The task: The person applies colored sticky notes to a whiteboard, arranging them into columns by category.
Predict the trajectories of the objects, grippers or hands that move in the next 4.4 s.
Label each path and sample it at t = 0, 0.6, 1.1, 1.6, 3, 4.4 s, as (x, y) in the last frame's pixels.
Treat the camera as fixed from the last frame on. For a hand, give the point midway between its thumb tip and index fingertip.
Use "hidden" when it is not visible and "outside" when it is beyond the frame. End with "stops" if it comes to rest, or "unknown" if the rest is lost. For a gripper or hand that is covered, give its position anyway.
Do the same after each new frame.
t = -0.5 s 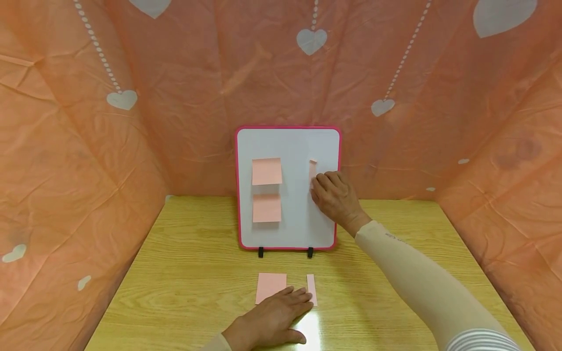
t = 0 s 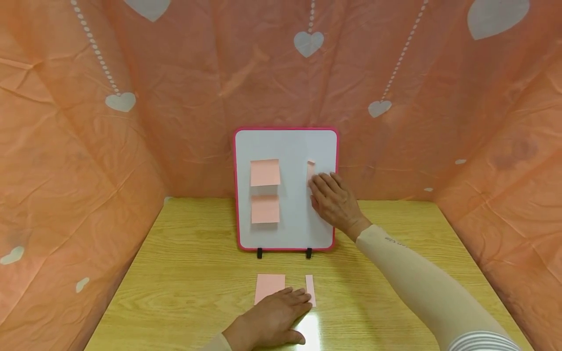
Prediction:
narrow pink sticky note pad: (310, 291) (304, 264) (301, 268) stops
left hand: (306, 323) (304, 288) (303, 223) (302, 185) (307, 174) (302, 174)

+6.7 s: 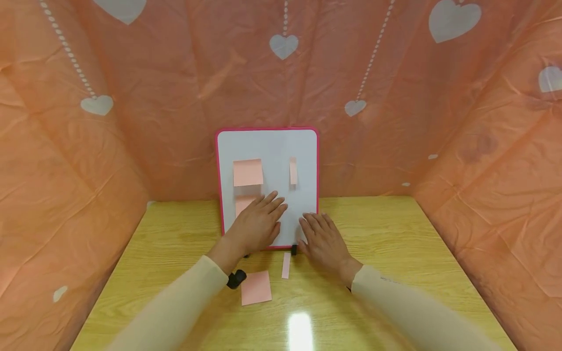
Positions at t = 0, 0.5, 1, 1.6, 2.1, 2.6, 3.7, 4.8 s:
narrow pink sticky note pad: (286, 265) (286, 265) (286, 265) (293, 277) (297, 284) stops
left hand: (280, 215) (274, 256) (276, 277) (286, 291) (290, 299) (291, 302) unknown
right hand: (297, 230) (295, 260) (288, 281) (297, 295) (301, 304) (302, 307) (298, 299) (298, 298)

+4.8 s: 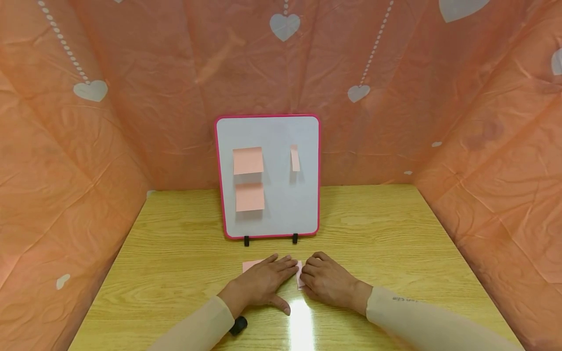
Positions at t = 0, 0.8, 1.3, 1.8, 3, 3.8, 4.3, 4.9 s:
narrow pink sticky note strip: hidden (300, 273) (299, 272) (298, 271) (299, 268) (299, 264) (299, 259) (300, 252)
left hand: (292, 289) (292, 290) (292, 289) (292, 289) (294, 304) stops
right hand: (299, 284) (299, 279) (298, 274) (299, 271) (300, 275) (300, 259) (300, 251) (301, 246)

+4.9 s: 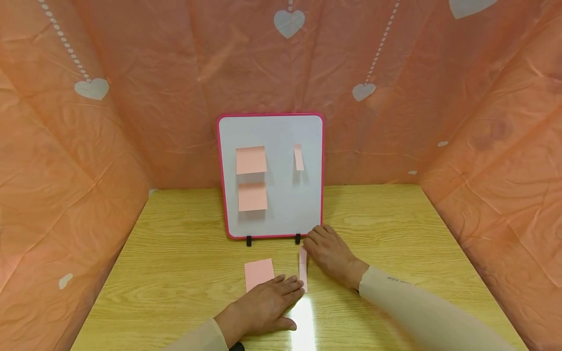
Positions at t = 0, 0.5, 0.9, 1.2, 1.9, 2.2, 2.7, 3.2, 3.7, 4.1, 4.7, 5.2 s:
narrow pink sticky note strip: (303, 253) (302, 227) (303, 205) (300, 195) stops
right hand: (304, 247) (305, 229) (305, 209) (302, 198) (301, 191) (301, 192) (300, 194) (298, 197) (297, 201) (298, 207) (299, 213) (300, 214)

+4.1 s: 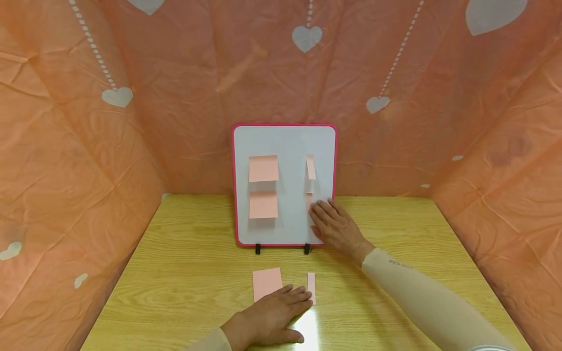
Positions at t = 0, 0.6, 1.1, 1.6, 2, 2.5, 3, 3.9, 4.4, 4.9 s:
left hand: (306, 320) (307, 318) (308, 308) (301, 226) (303, 212) (302, 206) (303, 205) (304, 204) (297, 204) (299, 205)

